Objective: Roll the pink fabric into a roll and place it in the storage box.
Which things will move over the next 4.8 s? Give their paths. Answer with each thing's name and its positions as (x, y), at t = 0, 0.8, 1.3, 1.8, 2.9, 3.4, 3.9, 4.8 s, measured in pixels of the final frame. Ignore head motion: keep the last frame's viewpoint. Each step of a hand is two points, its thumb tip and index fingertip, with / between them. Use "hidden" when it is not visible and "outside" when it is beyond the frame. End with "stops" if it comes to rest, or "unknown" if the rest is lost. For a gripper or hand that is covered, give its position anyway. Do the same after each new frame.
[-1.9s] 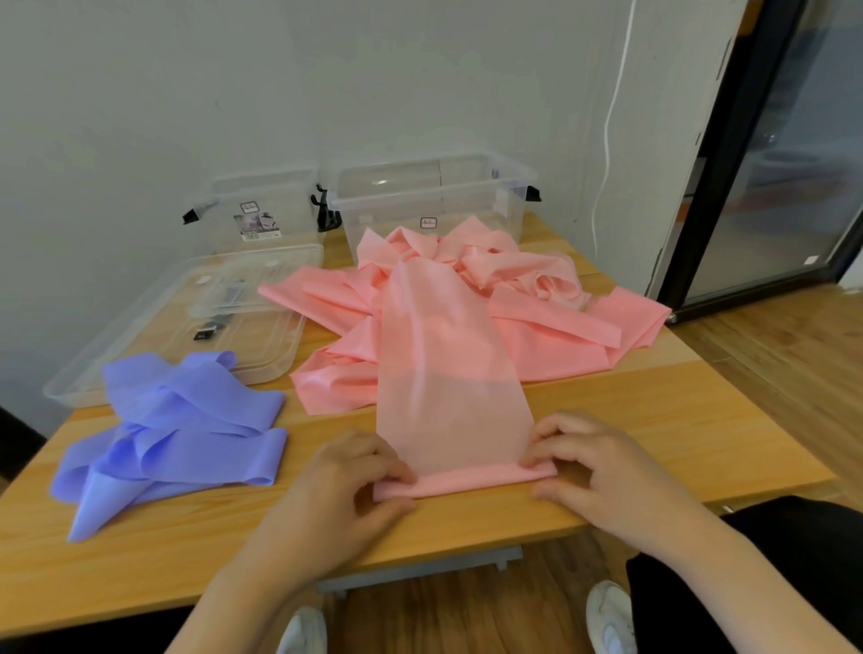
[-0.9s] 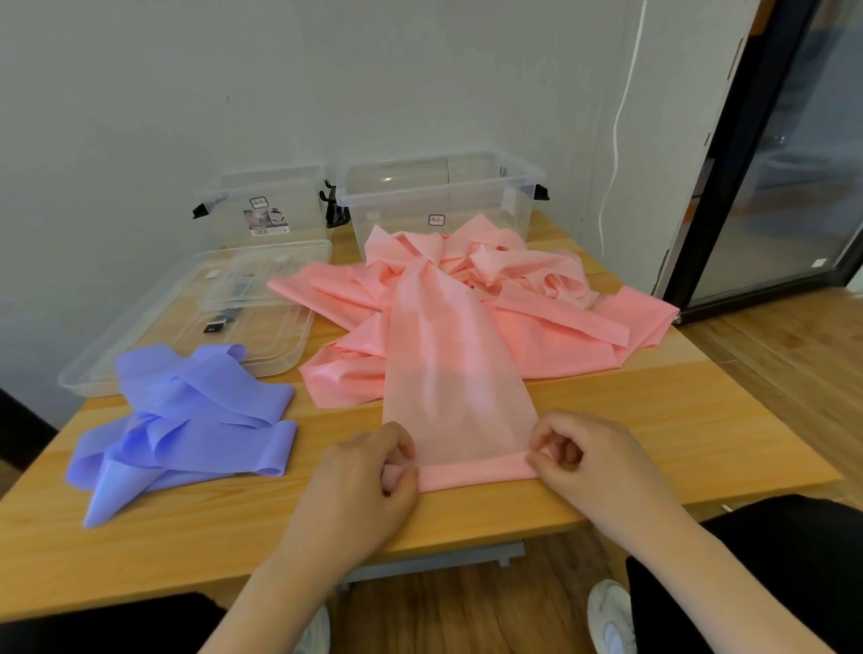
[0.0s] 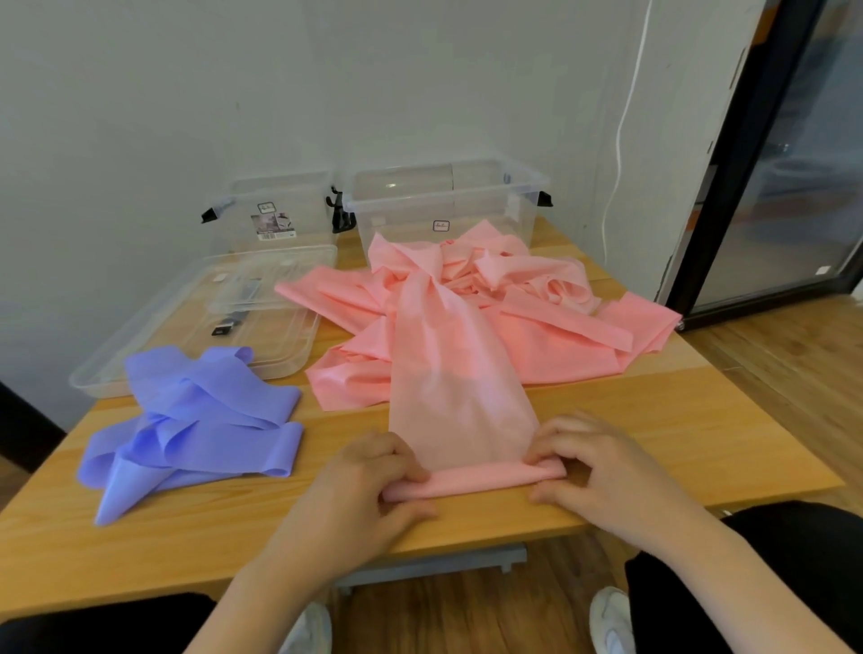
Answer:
pink fabric band: (458, 373) (459, 365) (454, 360) (448, 357) (446, 356) (440, 359) (439, 356) (423, 378)
left hand: (438, 501)/(430, 490) (452, 457)/(466, 438) (407, 316)/(397, 336) (369, 311)/(367, 315) (368, 274)/(381, 280) (346, 302)/(329, 265) (323, 305)/(313, 268) (421, 498)/(434, 498)
right hand: (520, 491)/(520, 475) (512, 487)/(504, 470) (518, 465)/(485, 430) (508, 467)/(482, 432) (502, 470)/(474, 424) (508, 436)/(488, 475) (498, 462)/(479, 462) (509, 471)/(515, 480)

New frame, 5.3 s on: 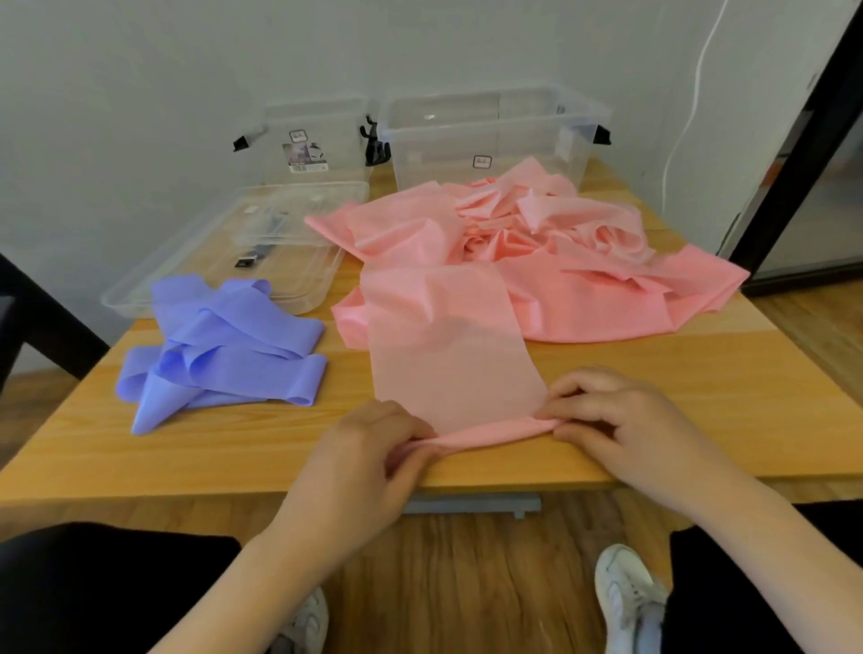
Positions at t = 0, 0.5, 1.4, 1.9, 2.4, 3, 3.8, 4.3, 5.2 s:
pink fabric band: (448, 321) (442, 326) (445, 319) (448, 314) (440, 312) (442, 310) (439, 307) stops
left hand: (442, 445)/(438, 446) (428, 464)/(435, 447) (407, 425)/(424, 409) (398, 416)/(412, 395) (391, 419)/(432, 401) (405, 417)/(419, 389) (414, 418)/(424, 402) (418, 424)/(426, 407) (412, 432)/(426, 408)
right hand: (549, 434)/(525, 417) (530, 431)/(511, 421) (526, 401)/(510, 401) (531, 408)/(516, 389) (529, 415)/(509, 392) (540, 399)/(517, 382) (528, 405)/(514, 389) (522, 398)/(509, 393) (527, 388)/(508, 337)

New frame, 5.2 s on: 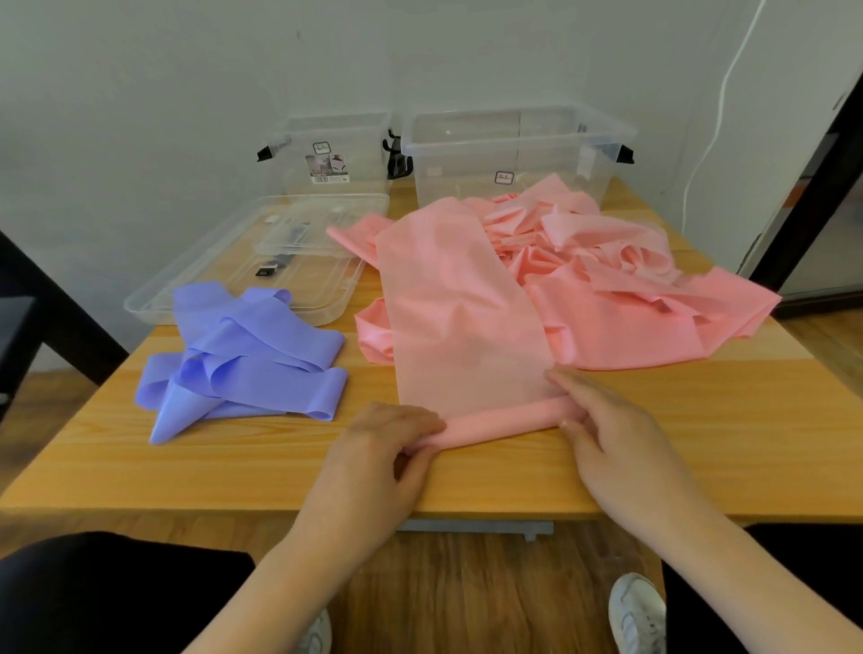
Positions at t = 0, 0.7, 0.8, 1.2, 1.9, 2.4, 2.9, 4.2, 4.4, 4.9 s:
left hand: (436, 452)/(450, 427) (423, 435)/(423, 432) (435, 441)/(427, 439) (409, 428)/(409, 395) (397, 430)/(404, 401) (413, 443)/(415, 420) (407, 440)/(422, 430) (430, 423)/(430, 424) (433, 433)/(429, 424) (435, 436)/(426, 419)
right hand: (555, 410)/(535, 357) (551, 423)/(542, 420) (544, 438)/(535, 419) (544, 405)/(534, 389) (573, 412)/(567, 393) (556, 417)/(545, 402) (545, 419)/(559, 422) (535, 413)/(546, 409) (543, 436)/(535, 419) (538, 434)/(535, 417)

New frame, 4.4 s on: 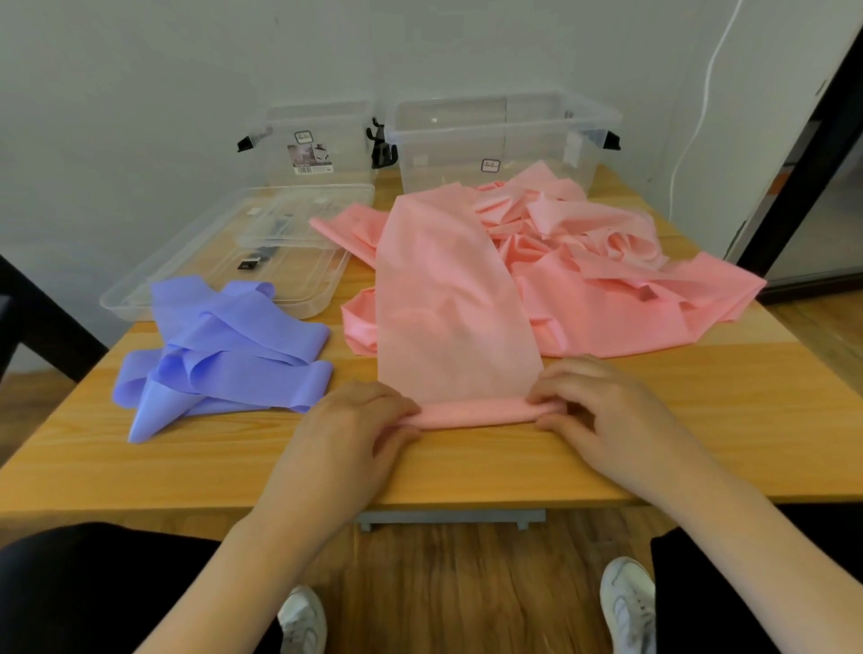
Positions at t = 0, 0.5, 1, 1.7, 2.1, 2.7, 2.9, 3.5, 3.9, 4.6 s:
pink fabric band: (453, 305) (455, 306) (456, 310) (464, 309) (473, 309) (473, 305) (476, 303) (490, 318) (493, 316) (504, 313)
left hand: (419, 424)/(416, 416) (421, 427)/(413, 411) (423, 429)/(420, 417) (427, 435)/(423, 414) (433, 437)/(433, 412) (432, 425)/(458, 386) (427, 412)/(446, 404) (459, 431)/(462, 415) (448, 418)/(464, 413) (453, 415)/(465, 414)
right hand: (531, 425)/(523, 408) (526, 423)/(522, 406) (527, 409)/(518, 403) (524, 415)/(525, 412) (529, 403)/(528, 403) (549, 403)/(520, 361) (548, 404)/(525, 398) (546, 420)/(531, 411) stops

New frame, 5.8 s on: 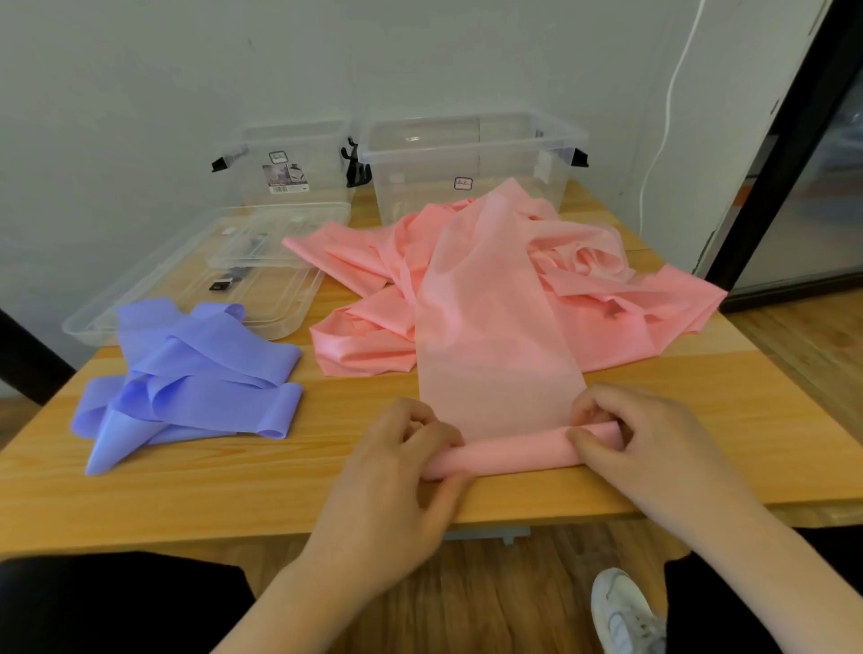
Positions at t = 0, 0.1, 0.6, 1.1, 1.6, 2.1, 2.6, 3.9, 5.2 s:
pink fabric band: (491, 332) (491, 332) (507, 330) (518, 332) (519, 329) (526, 341) (528, 339) (527, 324) (530, 328)
left hand: (471, 467)/(468, 446) (471, 467)/(467, 451) (475, 467)/(480, 446) (468, 449)/(480, 437) (475, 451)/(499, 405) (460, 446)/(479, 436) (477, 457)/(486, 452) (500, 454)/(515, 412) (495, 457)/(493, 419)
right hand: (564, 432)/(566, 436) (555, 444)/(556, 438) (586, 471)/(573, 440) (589, 454)/(593, 435) (565, 440)/(562, 369) (599, 427)/(591, 434) (594, 455)/(584, 452) (587, 404)/(570, 380) (576, 456)/(573, 421)

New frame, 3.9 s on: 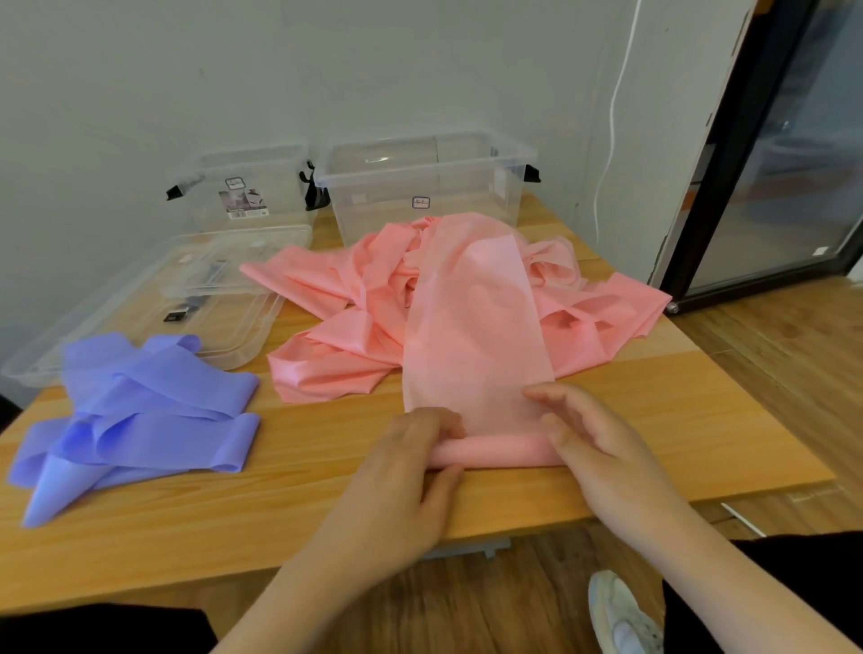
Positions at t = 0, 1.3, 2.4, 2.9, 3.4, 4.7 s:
left hand: (456, 470)/(470, 427) (449, 475)/(450, 435) (425, 452)/(443, 393) (426, 443)/(433, 425) (429, 458)/(451, 423) (435, 457)/(435, 451)
right hand: (537, 414)/(518, 392) (531, 466)/(525, 433) (534, 438)/(523, 389) (540, 433)/(549, 432) (557, 448)/(534, 412) (536, 471)/(538, 453)

